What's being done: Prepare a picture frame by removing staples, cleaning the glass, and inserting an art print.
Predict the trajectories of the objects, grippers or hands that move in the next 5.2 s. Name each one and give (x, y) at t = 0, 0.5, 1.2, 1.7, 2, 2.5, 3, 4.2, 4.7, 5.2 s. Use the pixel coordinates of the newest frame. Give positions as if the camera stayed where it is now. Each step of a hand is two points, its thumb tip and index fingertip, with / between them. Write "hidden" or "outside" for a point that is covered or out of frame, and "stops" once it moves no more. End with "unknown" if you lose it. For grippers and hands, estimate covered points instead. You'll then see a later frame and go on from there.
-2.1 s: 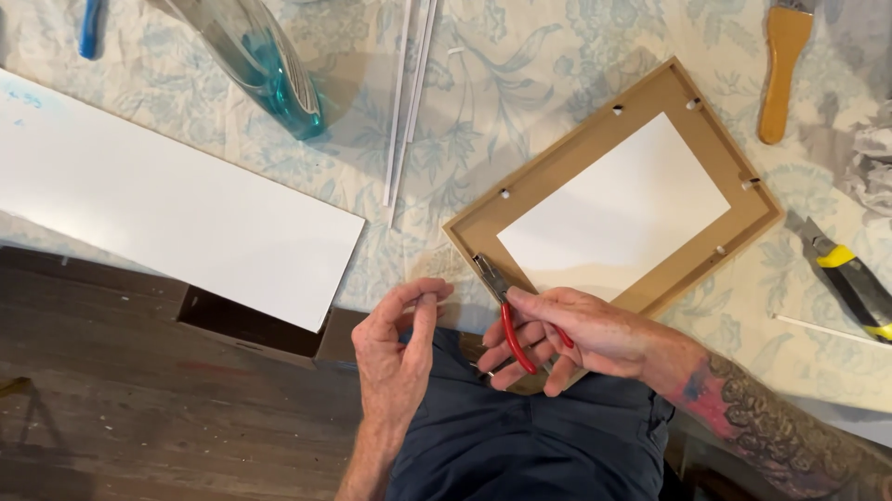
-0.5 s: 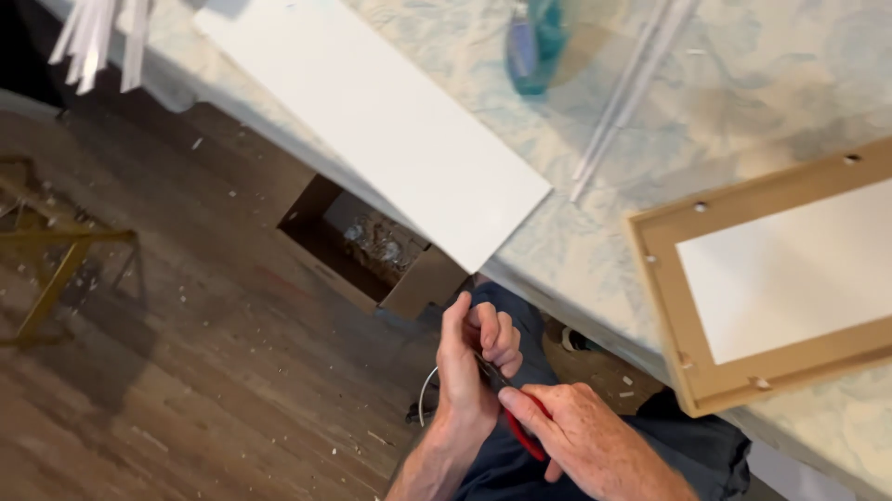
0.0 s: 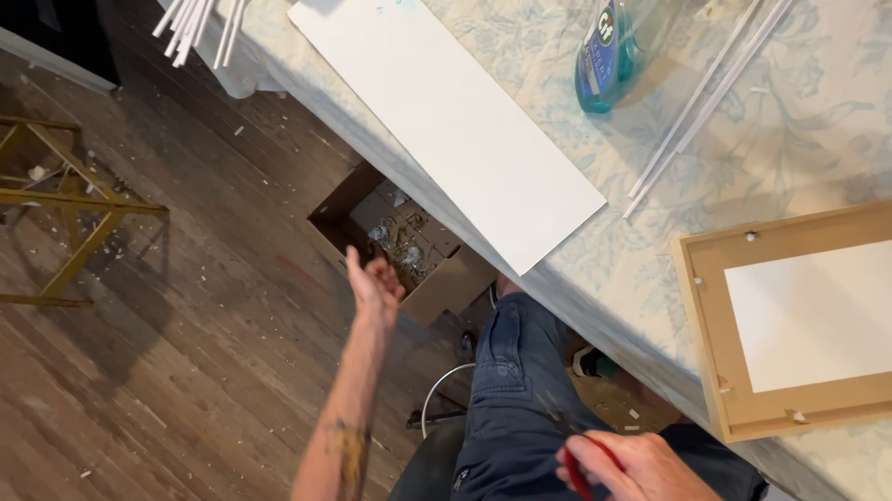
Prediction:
wooden picture frame: (815, 317) (815, 317) (818, 296) (814, 276) (820, 273) stops
red-handled pliers: (574, 448) (739, 422) outside (777, 440) (758, 417) (756, 410) (711, 403) (590, 463) (732, 410) (752, 263)
left hand: (351, 250)/(384, 267) (360, 234)/(369, 237) (714, 352)/(696, 295) (737, 390)/(731, 330) (742, 384)/(739, 324) (751, 384)/(754, 330) (748, 408)/(758, 304) (405, 283)/(404, 276) (459, 275)/(458, 269) (723, 275)/(727, 247)

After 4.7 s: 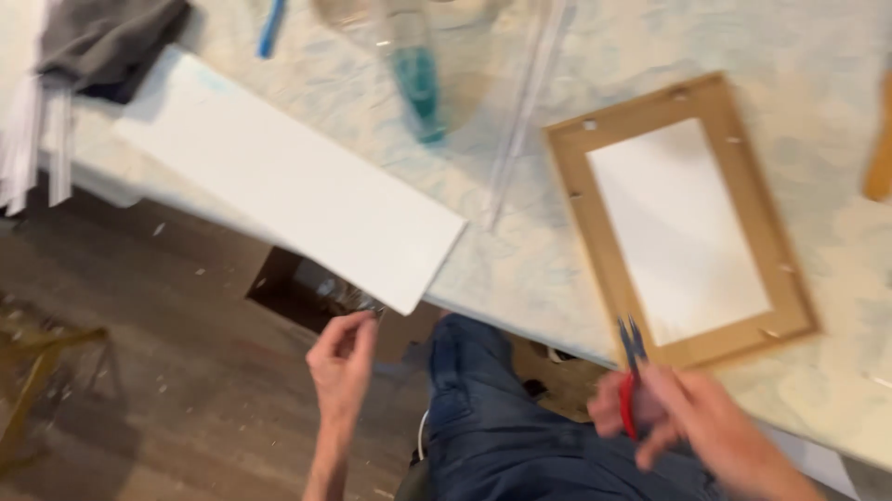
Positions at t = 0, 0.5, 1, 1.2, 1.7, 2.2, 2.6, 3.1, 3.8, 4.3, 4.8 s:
wooden picture frame: (679, 231) (679, 231) (678, 224) (677, 231) (699, 267) (703, 265) (703, 265) (703, 265) (686, 259) stops
red-handled pliers: (634, 376) (603, 239) (591, 235) (584, 245) (603, 281) (537, 403) (515, 463) (841, 438) outside (595, 397) (586, 400)
left hand: (367, 323)/(366, 317) (568, 263)/(561, 238) (601, 287)/(571, 163) (580, 287)/(575, 180) (593, 288)/(593, 230) (501, 353)/(505, 349) (323, 343)/(331, 335) (461, 259)/(466, 248) (588, 382)/(541, 310) (581, 380)/(575, 326) (575, 371)/(576, 330)
right hand: (644, 363)/(600, 398) (613, 217)/(581, 266) (602, 219)/(587, 266) (596, 233)/(569, 273) (611, 279)/(571, 312) (534, 394)/(530, 451) (522, 455)/(501, 484) (864, 435)/(787, 439) outside/(846, 250) (608, 386)/(577, 431) (594, 386)/(570, 437)

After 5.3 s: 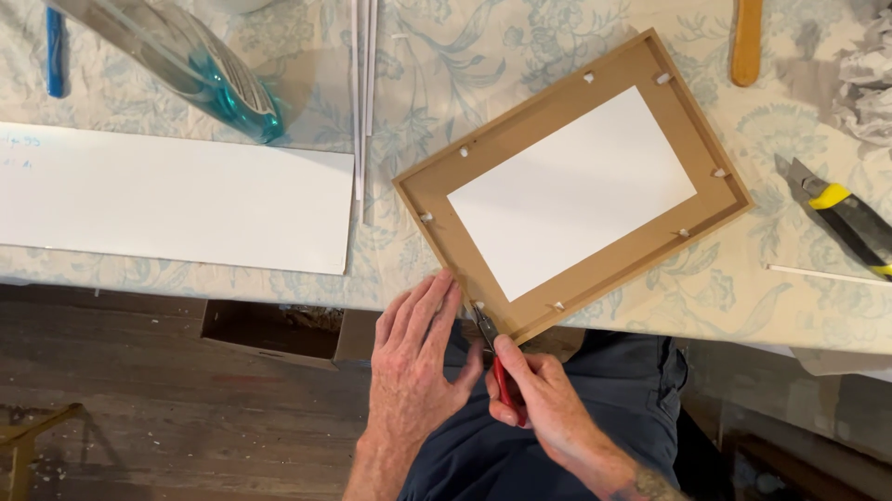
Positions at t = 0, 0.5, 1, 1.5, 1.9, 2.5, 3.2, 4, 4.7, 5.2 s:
wooden picture frame: (571, 193) (578, 207) (584, 207) (589, 201) (590, 201) (588, 197) (588, 197) (591, 194) (591, 193) (592, 201)
red-handled pliers: (496, 356) (489, 365) (486, 362) (498, 357) (498, 356) (472, 429) (507, 314) (467, 261) (453, 252) (432, 267)
left hand: (475, 335)/(457, 284) (481, 347)/(459, 287) (479, 346)/(460, 290) (497, 360)/(467, 286) (502, 358)/(468, 283) (430, 390)/(438, 369) (232, 373)/(237, 354) (469, 288)/(409, 197) (458, 293)/(422, 188) (431, 262)/(426, 194)
right hand: (497, 337)/(492, 396) (497, 344)/(482, 403) (495, 345)/(473, 400) (503, 340)/(486, 399) (506, 339)/(493, 396) (459, 404)/(473, 479) (508, 297)/(494, 354) (469, 239)/(457, 295) (456, 239)/(439, 285) (444, 252)/(411, 289)

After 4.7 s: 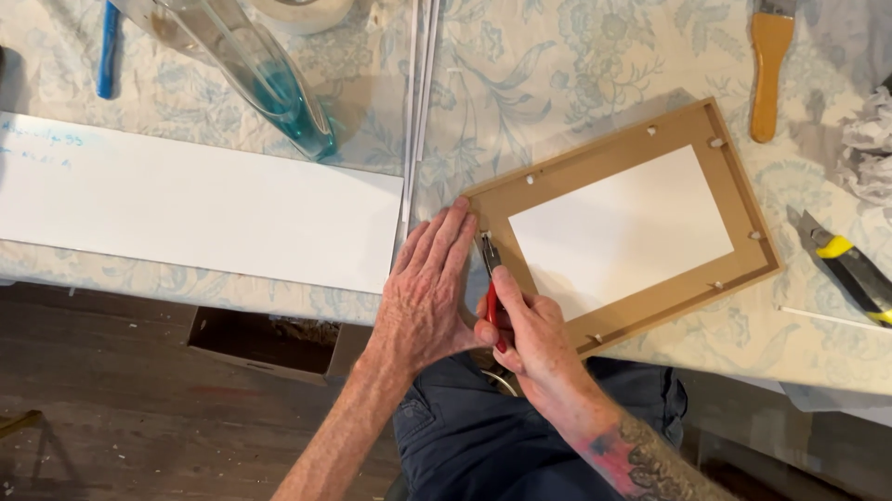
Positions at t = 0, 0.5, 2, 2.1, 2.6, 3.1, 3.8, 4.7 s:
wooden picture frame: (620, 234) (621, 241) (631, 232) (631, 232) (631, 232) (617, 231) (606, 215) (595, 216)
red-handled pliers: (493, 283) (473, 296) (492, 464) (522, 464) (749, 373) (778, 252) (636, 400) (827, 261)
left hand: (507, 325)/(474, 221) (479, 293)/(475, 227) (308, 384)/(317, 371) (253, 386)/(259, 371) (269, 290)/(278, 274) (518, 316)/(504, 281) (542, 342)/(568, 308) (541, 282)/(514, 229)
right hand: (498, 271)/(477, 314) (487, 282)/(451, 316) (485, 449)/(482, 489) (518, 440)/(511, 477) (765, 357)/(710, 376) (792, 239)/(723, 265) (636, 383)/(617, 430) (838, 268)/(786, 279)

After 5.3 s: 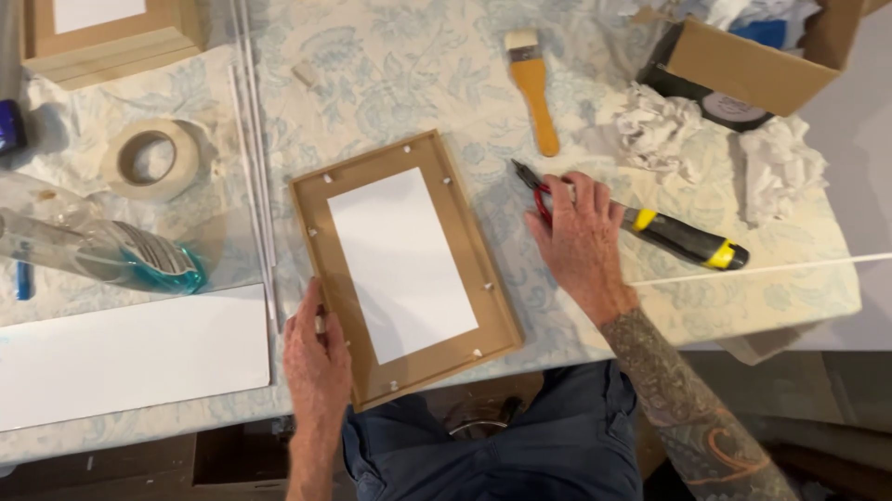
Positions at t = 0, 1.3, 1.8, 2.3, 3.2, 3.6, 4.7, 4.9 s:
wooden picture frame: (403, 264) hidden (386, 293) (386, 293) (390, 297) (424, 359) (351, 173) (348, 172)
dark grey cloth: outside outside outside outside (531, 395) (620, 414) (575, 139) (477, 130)
left hand: (329, 318)/(311, 281) (98, 448)/(76, 450) outside outside (371, 441)/(325, 402) outside/(313, 469) (19, 168)/(143, 99) (22, 156)/(136, 91)

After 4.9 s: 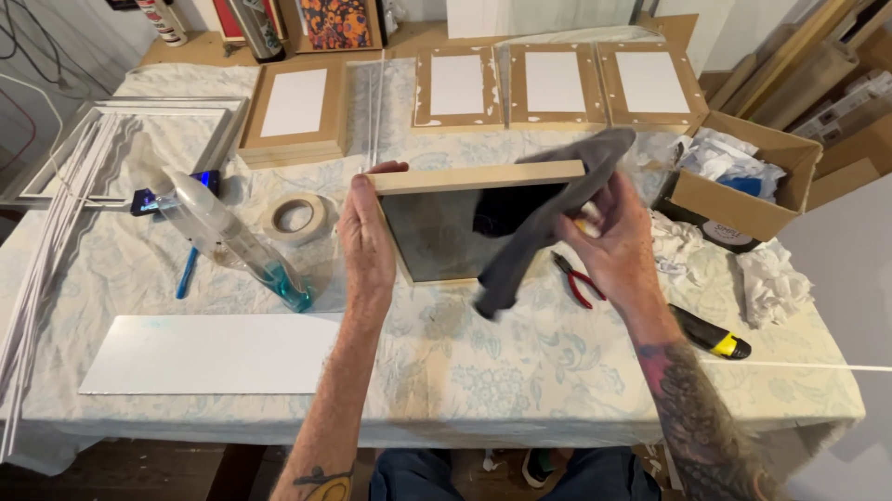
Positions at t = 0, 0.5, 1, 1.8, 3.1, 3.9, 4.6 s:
wooden picture frame: (471, 223) (466, 260) (463, 258) (472, 261) (473, 264) (459, 265) (463, 262)
dark grey cloth: (551, 209) (542, 235) (532, 228) (620, 233) (434, 220) (533, 231) (563, 245)
left hand: (357, 181)/(396, 164) (359, 197)/(395, 192) (363, 199)/(401, 206) (372, 207)/(389, 222) (327, 228)/(371, 218) (377, 209)/(385, 212) (381, 211)/(382, 210)
right hand: (541, 217)/(576, 168) (555, 224)/(565, 183) (549, 217)/(566, 184) (632, 220)/(632, 207) (390, 233)/(378, 191) (542, 225)/(528, 177) (582, 250)/(603, 209)

